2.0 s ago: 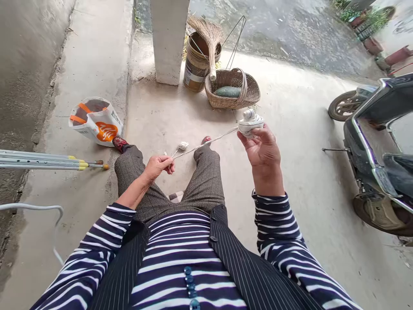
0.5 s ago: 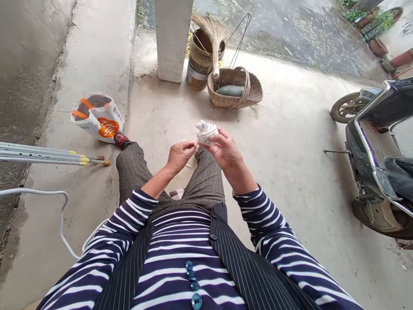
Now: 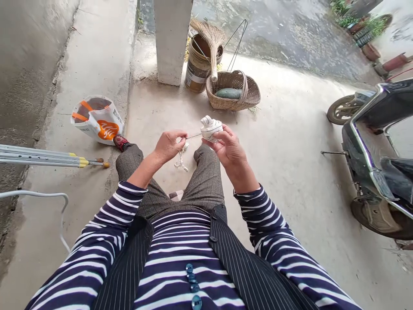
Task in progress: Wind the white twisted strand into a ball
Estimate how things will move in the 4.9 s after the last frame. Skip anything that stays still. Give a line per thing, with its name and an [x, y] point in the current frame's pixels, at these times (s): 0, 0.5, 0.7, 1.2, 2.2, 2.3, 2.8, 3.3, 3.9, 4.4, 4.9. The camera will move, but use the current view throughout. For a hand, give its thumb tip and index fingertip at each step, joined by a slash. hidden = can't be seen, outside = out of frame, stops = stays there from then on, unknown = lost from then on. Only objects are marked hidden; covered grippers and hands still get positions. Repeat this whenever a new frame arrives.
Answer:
large ball of white twisted strand: [211, 128] [196, 116] [196, 119] [212, 114] [228, 118] [229, 118] [232, 121] [227, 125] [228, 130] [231, 131] [234, 134]
left hand: [185, 140]/[189, 140] [195, 138]/[195, 141] [199, 139]/[196, 140] [197, 140]/[195, 135] [196, 164]/[196, 163] [197, 166]/[195, 166] [192, 163]/[190, 172] [192, 167]/[189, 176] [188, 159]/[186, 167] [188, 166]/[185, 174] [186, 159]/[186, 166]
right hand: [211, 135]/[214, 126] [198, 122]/[201, 112] [197, 124]/[200, 113] [214, 118]/[216, 110] [230, 127]/[231, 114] [231, 126]/[233, 115] [233, 127]/[235, 122] [229, 131]/[230, 123] [231, 136]/[232, 128] [234, 137]/[236, 128] [235, 141]/[237, 131]

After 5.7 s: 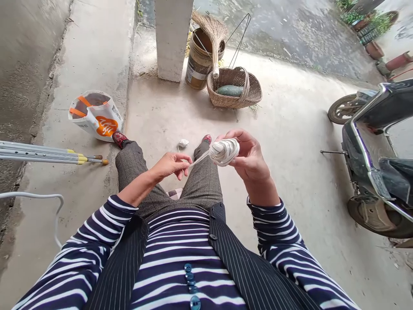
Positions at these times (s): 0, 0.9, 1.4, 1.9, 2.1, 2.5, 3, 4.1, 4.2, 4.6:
large ball of white twisted strand: [224, 151] [205, 143] [189, 159] [180, 176] [181, 176] [187, 175] [195, 194] [221, 183] [226, 177] [233, 181]
left hand: [195, 166]/[192, 167] [192, 162]/[192, 168] [185, 155]/[181, 162] [175, 174]/[173, 176] [176, 174]/[175, 174] [166, 173]/[165, 174] [163, 135]/[166, 134] [185, 141]/[191, 144] [174, 165]/[178, 168] [160, 120]/[158, 118]
right hand: [229, 162]/[229, 141] [204, 148]/[200, 138] [194, 165]/[186, 156] [187, 179]/[172, 178] [186, 181]/[175, 179] [190, 181]/[188, 170] [202, 201]/[196, 185] [230, 194]/[226, 177] [235, 188]/[231, 170] [243, 196]/[238, 175]

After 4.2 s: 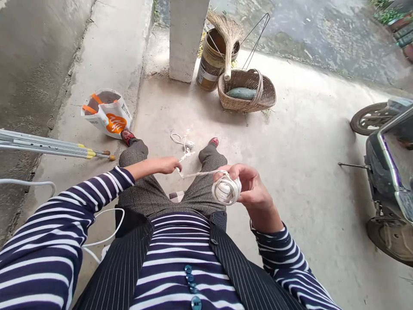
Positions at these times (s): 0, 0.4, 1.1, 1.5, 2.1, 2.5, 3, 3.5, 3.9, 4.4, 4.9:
large ball of white twisted strand: [226, 189] [233, 196] [250, 186] [322, 167] [264, 143] [233, 130] [371, 115] outside [243, 127] [315, 113] outside
left hand: [177, 168]/[181, 171] [166, 120]/[165, 118] [164, 143]/[163, 141] [163, 139]/[165, 135] [161, 145]/[157, 143] [216, 150]/[219, 154] [169, 140]/[170, 141] [156, 122]/[158, 120] [214, 129]/[217, 127] [185, 149]/[183, 152] [166, 106]/[167, 107]
right hand: [235, 203]/[233, 182] [243, 214]/[240, 190] [260, 201]/[259, 178] [329, 177]/[337, 159] unknown

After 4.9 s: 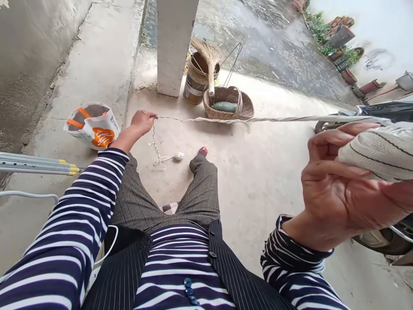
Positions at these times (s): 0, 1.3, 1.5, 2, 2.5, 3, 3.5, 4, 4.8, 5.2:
large ball of white twisted strand: [381, 152] [217, 161] [213, 164] [202, 175] [200, 172] [198, 173] [199, 169] [201, 171] [200, 168] [204, 164]
left hand: [158, 120]/[159, 121] [208, 158]/[204, 162] [209, 162]/[208, 162] [193, 158]/[186, 168] [191, 168]/[186, 174] [186, 159]/[183, 168] [197, 183]/[191, 191] [192, 195]/[188, 202] [194, 173]/[195, 174] [191, 174]/[190, 182]
right hand: outside/[399, 122] [219, 170]/[217, 152] [215, 174]/[213, 155] [203, 185]/[198, 160] [204, 180]/[199, 165] [200, 184]/[200, 166] [197, 179]/[197, 164] [198, 179]/[202, 169] [200, 174]/[201, 161] [206, 170]/[203, 162]

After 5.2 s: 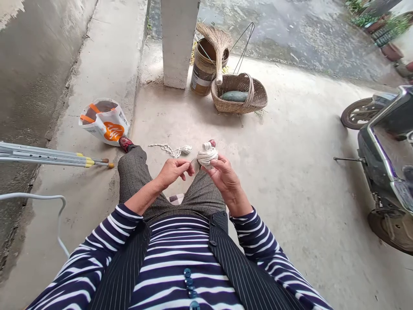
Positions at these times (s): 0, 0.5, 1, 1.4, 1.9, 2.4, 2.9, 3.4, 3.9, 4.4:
large ball of white twisted strand: [207, 155] [212, 143] [212, 144] [212, 147] [208, 135] [189, 142] [184, 156] [198, 138] [195, 136] [181, 158]
left hand: [194, 165]/[193, 173] [194, 166]/[194, 158] [195, 161]/[193, 164] [194, 161]/[193, 162] [189, 160]/[185, 170] [185, 160]/[178, 169] [182, 144]/[178, 150] [184, 157]/[178, 166] [183, 157]/[177, 167] [180, 144]/[176, 152]
right hand: [209, 161]/[206, 153] [209, 152]/[215, 137] [213, 149]/[210, 141] [213, 153]/[209, 141] [206, 143]/[209, 129] [191, 146]/[186, 139] [184, 168]/[185, 150] [194, 146]/[199, 133] [196, 139]/[192, 133] [184, 167]/[183, 154]

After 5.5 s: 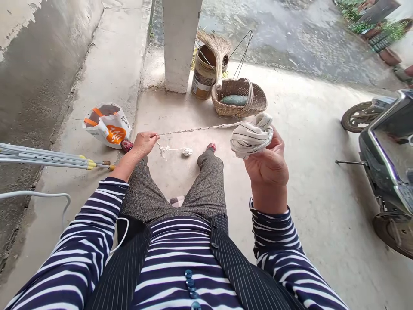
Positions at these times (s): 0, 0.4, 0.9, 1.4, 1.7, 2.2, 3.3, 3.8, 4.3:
large ball of white twisted strand: [252, 136] [239, 134] [207, 137] [193, 160] [190, 162] [195, 156] [188, 182] [202, 158] [200, 157]
right hand: [248, 149]/[248, 120] [232, 150]/[242, 120] [203, 146]/[205, 133] [195, 164]/[189, 156] [193, 171]/[190, 156] [193, 162]/[193, 148] [194, 185]/[185, 179] [206, 164]/[203, 158] [202, 163]/[196, 150]

